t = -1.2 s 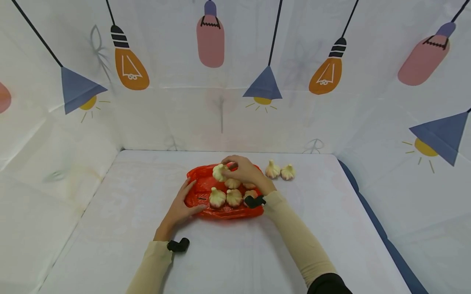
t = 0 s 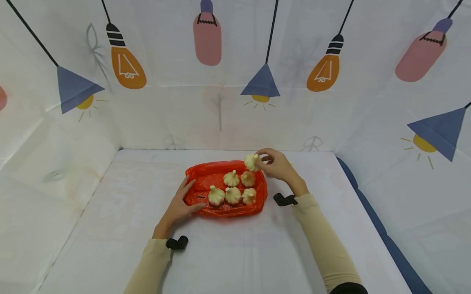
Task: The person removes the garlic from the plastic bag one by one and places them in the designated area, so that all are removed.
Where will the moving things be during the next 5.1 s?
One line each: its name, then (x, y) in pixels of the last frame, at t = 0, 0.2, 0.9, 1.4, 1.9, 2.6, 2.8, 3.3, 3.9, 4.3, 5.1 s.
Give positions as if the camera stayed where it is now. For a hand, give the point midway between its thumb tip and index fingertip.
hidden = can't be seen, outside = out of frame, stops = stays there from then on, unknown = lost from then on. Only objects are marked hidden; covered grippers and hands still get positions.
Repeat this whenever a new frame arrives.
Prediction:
white garlic bulb: (252, 163) (258, 162) (282, 159) (295, 161) (301, 164) (301, 170) stops
right hand: (256, 161) (263, 160) (289, 157) (303, 159) (309, 164) (308, 168) (308, 168) (308, 169) (309, 171) stops

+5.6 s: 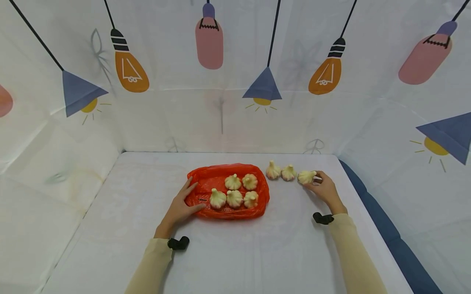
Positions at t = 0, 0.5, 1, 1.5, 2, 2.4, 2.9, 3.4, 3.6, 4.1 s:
right hand: (311, 179) (310, 174) (307, 175) (309, 173) (304, 163) (299, 160) (271, 159) (238, 170) (229, 174) (216, 189)

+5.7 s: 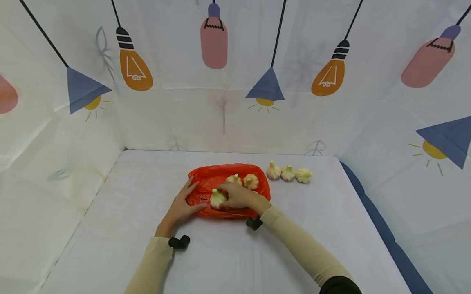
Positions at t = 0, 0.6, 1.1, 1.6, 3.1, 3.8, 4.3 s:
white garlic bulb: (218, 199) (219, 190) (226, 179) (249, 170) (311, 172) (326, 172) (322, 174)
right hand: (216, 201) (220, 191) (227, 181) (252, 171) (317, 174) (332, 173) (329, 174)

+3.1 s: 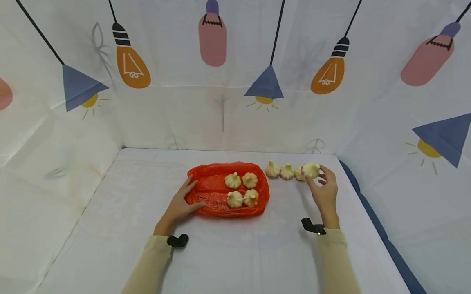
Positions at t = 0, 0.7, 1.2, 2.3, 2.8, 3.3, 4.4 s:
white garlic bulb: (311, 171) (325, 170) (321, 172) (319, 174) stops
right hand: (316, 172) (331, 171) (328, 173) (326, 175) (326, 175) (330, 173) (272, 170)

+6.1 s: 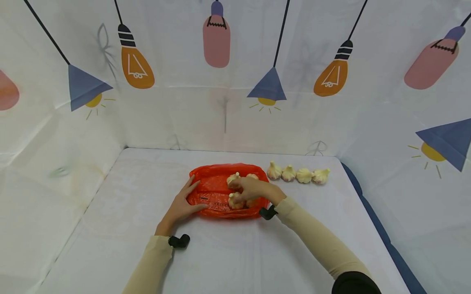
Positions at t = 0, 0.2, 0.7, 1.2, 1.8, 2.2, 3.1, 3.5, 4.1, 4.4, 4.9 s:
white garlic bulb: (235, 200) (236, 200) (236, 201) (236, 198) (244, 182) (257, 171) (281, 179) (280, 184) (277, 186) stops
right hand: (231, 197) (231, 200) (232, 202) (233, 199) (243, 182) (258, 170) (284, 178) (283, 181) (280, 183) stops

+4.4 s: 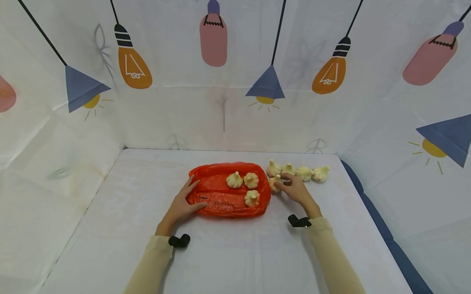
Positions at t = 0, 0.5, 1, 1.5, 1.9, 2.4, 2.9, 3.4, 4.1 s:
right hand: (278, 182) (278, 181) (280, 179) (273, 171) (263, 169) (255, 168) (250, 167) (242, 166) (234, 169)

